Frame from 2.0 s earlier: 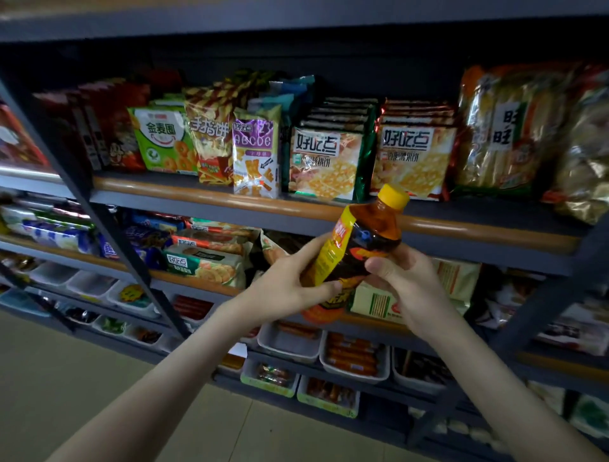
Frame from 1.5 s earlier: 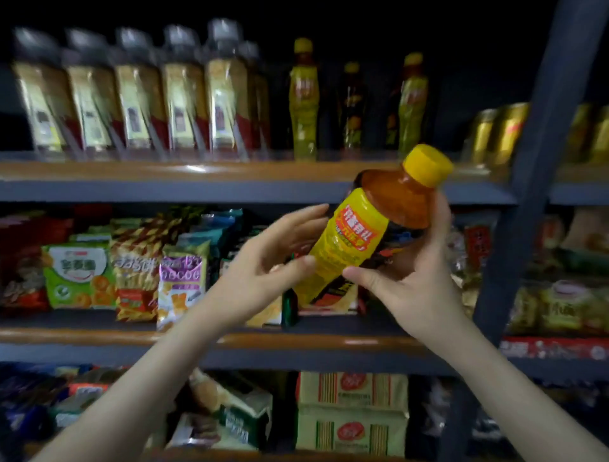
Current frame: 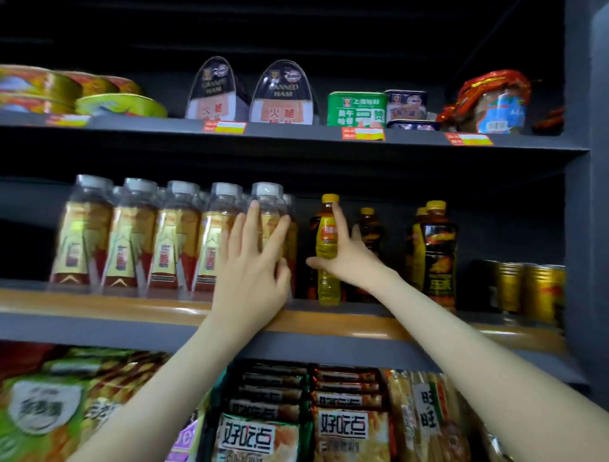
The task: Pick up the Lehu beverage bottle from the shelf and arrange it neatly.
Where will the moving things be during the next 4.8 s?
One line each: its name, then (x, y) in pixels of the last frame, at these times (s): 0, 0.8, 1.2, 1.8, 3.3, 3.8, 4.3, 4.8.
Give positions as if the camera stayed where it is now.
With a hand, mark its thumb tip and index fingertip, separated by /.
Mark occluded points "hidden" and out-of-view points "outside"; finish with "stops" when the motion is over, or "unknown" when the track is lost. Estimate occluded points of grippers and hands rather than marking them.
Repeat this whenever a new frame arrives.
Lehu bottle with yellow cap: (328, 250) (379, 218) (363, 445) outside outside outside (501, 272) (465, 256)
left hand: (282, 258)/(281, 216) (389, 261)/(340, 173) outside/(329, 350) outside outside outside (371, 295)/(364, 262) (301, 261)/(292, 231)
right hand: (311, 261)/(337, 198) (367, 262)/(414, 159) outside/(382, 347) outside outside unknown

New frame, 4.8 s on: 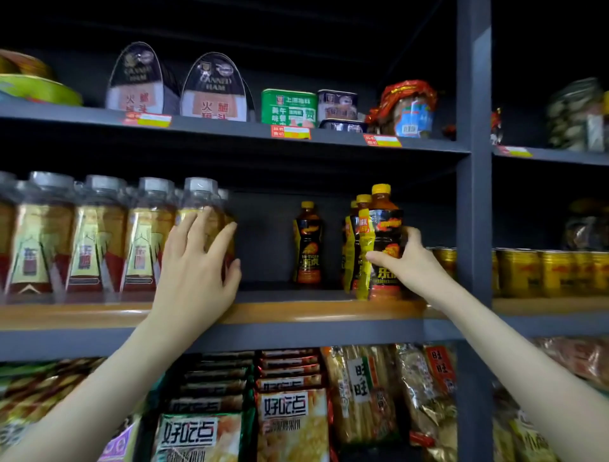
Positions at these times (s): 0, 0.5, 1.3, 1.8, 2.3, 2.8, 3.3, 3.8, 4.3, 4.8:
Lehu bottle with yellow cap: (307, 244) (307, 244) (304, 245) (281, 236) (301, 209) (297, 380) outside outside outside outside
left hand: (234, 256)/(225, 227) (217, 245)/(208, 196) (216, 245)/(207, 195) (218, 247)/(211, 199) (297, 249)/(268, 200) outside/(295, 426) outside outside outside outside
right hand: (366, 253)/(398, 225) (284, 251)/(265, 193) (304, 240)/(289, 240) (296, 224)/(287, 219) (323, 199)/(302, 181) (319, 397)/(346, 306) outside outside outside outside

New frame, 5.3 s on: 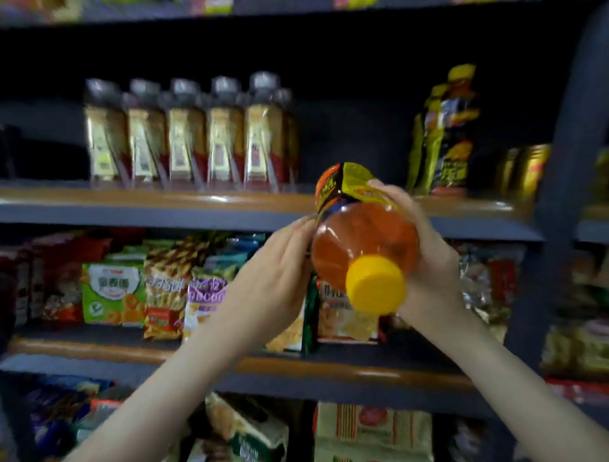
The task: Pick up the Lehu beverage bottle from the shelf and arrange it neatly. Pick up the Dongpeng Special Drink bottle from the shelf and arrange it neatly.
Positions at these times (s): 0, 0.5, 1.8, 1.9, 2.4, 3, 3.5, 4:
Lehu bottle with yellow cap: (362, 233) (376, 123) (402, 142) stops
gold and red Dongpeng bottle: (265, 131) (265, 131) (265, 131) (255, 140) (246, 106) (207, 392) outside outside
left hand: (312, 261)/(319, 229) (392, 164)/(366, 138) (234, 162)/(237, 133) (230, 166)/(237, 140) (242, 188)/(218, 122) (219, 452)/(187, 348) outside/(184, 455) outside
right hand: (346, 247)/(367, 186) (409, 152)/(445, 97) (254, 161)/(281, 91) (238, 157)/(267, 87) (225, 144)/(238, 51) (192, 421)/(214, 349) outside/(200, 443) outside/(179, 461)

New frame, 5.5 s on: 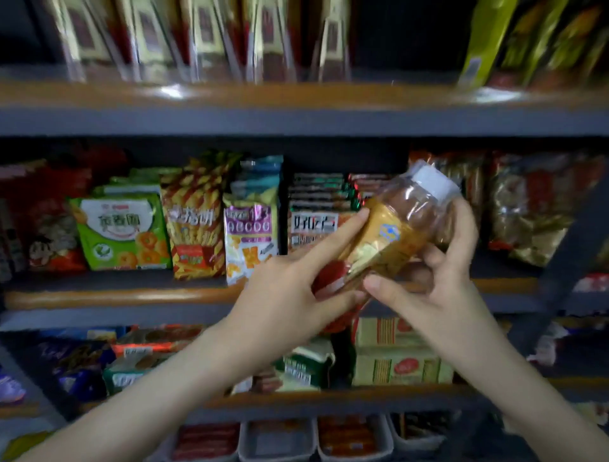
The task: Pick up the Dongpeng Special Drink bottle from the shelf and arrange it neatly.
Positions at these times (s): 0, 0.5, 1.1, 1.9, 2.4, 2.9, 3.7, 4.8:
gold and red Dongpeng bottle: (383, 243) outside (386, 21) (383, 46) (383, 51) (378, 31) stops
gold and red Dongpeng bottle: (333, 36) (333, 36) (333, 36) (333, 36) (333, 36) (333, 36) outside (287, 403)
left hand: (367, 285)/(371, 196) (336, 4)/outside (302, 32)/outside (304, 44)/outside (304, 43)/outside outside (346, 0)/outside (266, 413)/(292, 388)
right hand: (361, 274)/(450, 183) outside (365, 56)/outside (373, 94)/(372, 7) (391, 91)/(369, 33) outside outside (297, 452)/(293, 359)

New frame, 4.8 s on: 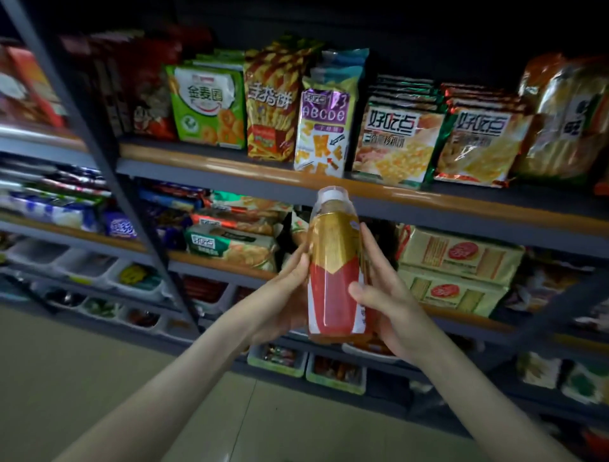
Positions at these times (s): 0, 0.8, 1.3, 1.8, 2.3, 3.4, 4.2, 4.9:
gold and red Dongpeng bottle: (336, 267) (336, 296) (353, 267) outside outside outside outside outside
left hand: (322, 256)/(342, 255) (339, 277)/(341, 297) (369, 284)/(342, 235) (407, 31)/outside outside outside outside unknown
right hand: (341, 291)/(350, 228) (334, 350)/(337, 264) (366, 274)/(372, 229) (503, 44)/outside outside outside outside unknown

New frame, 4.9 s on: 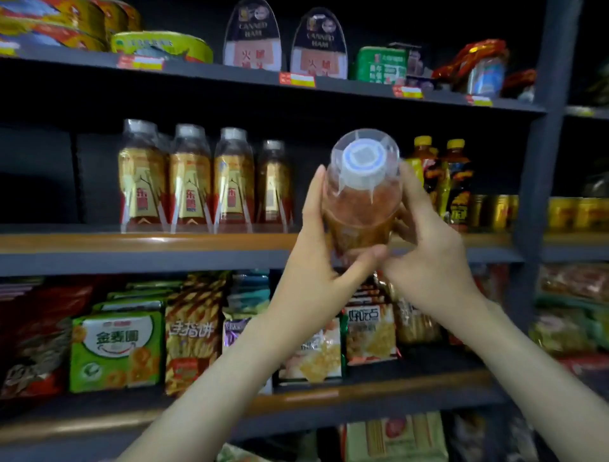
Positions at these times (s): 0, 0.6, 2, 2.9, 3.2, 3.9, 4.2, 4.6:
gold and red Dongpeng bottle: (362, 198) outside outside outside (373, 344) (356, 183) (354, 189) (357, 188)
left hand: (383, 245)/(331, 167) outside outside outside (380, 408)/(352, 316) (268, 195)/(260, 159) (264, 196)/(253, 166) (261, 198)/(247, 173)
right hand: (352, 248)/(389, 153) outside outside outside (356, 376)/(399, 296) (341, 191)/(370, 149) (346, 192)/(371, 137) (343, 211)/(354, 149)

